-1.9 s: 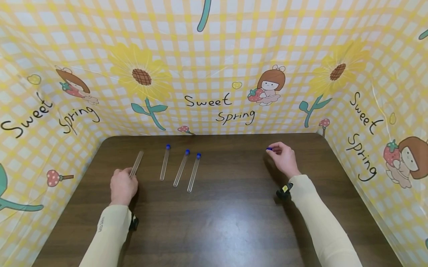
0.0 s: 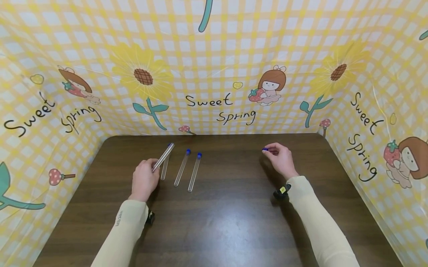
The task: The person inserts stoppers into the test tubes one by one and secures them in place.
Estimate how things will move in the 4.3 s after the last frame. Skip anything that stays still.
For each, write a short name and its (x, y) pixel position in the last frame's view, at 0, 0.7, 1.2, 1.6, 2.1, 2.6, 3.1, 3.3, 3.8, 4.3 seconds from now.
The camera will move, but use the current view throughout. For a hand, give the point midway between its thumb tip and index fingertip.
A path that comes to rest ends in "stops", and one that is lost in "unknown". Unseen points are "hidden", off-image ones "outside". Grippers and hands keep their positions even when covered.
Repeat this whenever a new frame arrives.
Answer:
clear glass test tube: (160, 160) (173, 159) (182, 160) (190, 161) (201, 161) (208, 163) (214, 164) (217, 165) (222, 164) (222, 165)
small blue stopper: (265, 150) (262, 149) (260, 150) (256, 149) (253, 148) (247, 148) (244, 148) (242, 149) (238, 150) (238, 152)
left hand: (152, 163) (164, 162) (172, 163) (180, 164) (190, 165) (197, 167) (203, 168) (205, 168) (208, 170) (209, 170)
right hand: (256, 149) (253, 149) (251, 150) (247, 149) (244, 148) (239, 147) (236, 146) (234, 147) (232, 148) (230, 149)

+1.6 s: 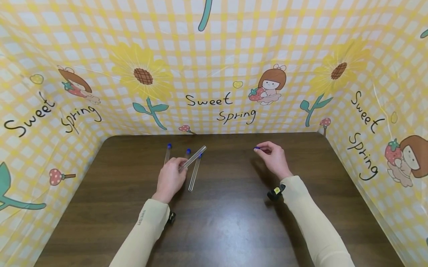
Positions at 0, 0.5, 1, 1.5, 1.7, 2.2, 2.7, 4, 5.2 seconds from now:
clear glass test tube: (190, 161) (202, 160) (209, 163) (214, 163) (217, 164) (222, 163) (222, 164) (224, 163) (222, 160)
small blue stopper: (257, 148) (253, 148) (247, 148) (244, 148) (242, 149) (239, 149) (238, 151) (236, 149) (234, 146)
left hand: (180, 164) (190, 164) (198, 166) (203, 167) (206, 168) (209, 170) stops
right hand: (248, 148) (244, 147) (239, 146) (236, 146) (235, 146) (232, 147) (231, 148) (225, 146) (221, 146)

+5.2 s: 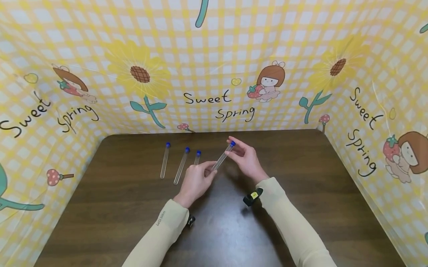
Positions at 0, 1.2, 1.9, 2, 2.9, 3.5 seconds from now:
clear glass test tube: (221, 159) (222, 159) (221, 154) (219, 153) (185, 150) (155, 155)
small blue stopper: (233, 144) (233, 143) (232, 139) (230, 138) (195, 132) (160, 137)
left hand: (210, 167) (210, 165) (209, 161) (208, 160) (177, 156) (148, 160)
right hand: (220, 144) (221, 144) (223, 138) (225, 136) (232, 139) (233, 139)

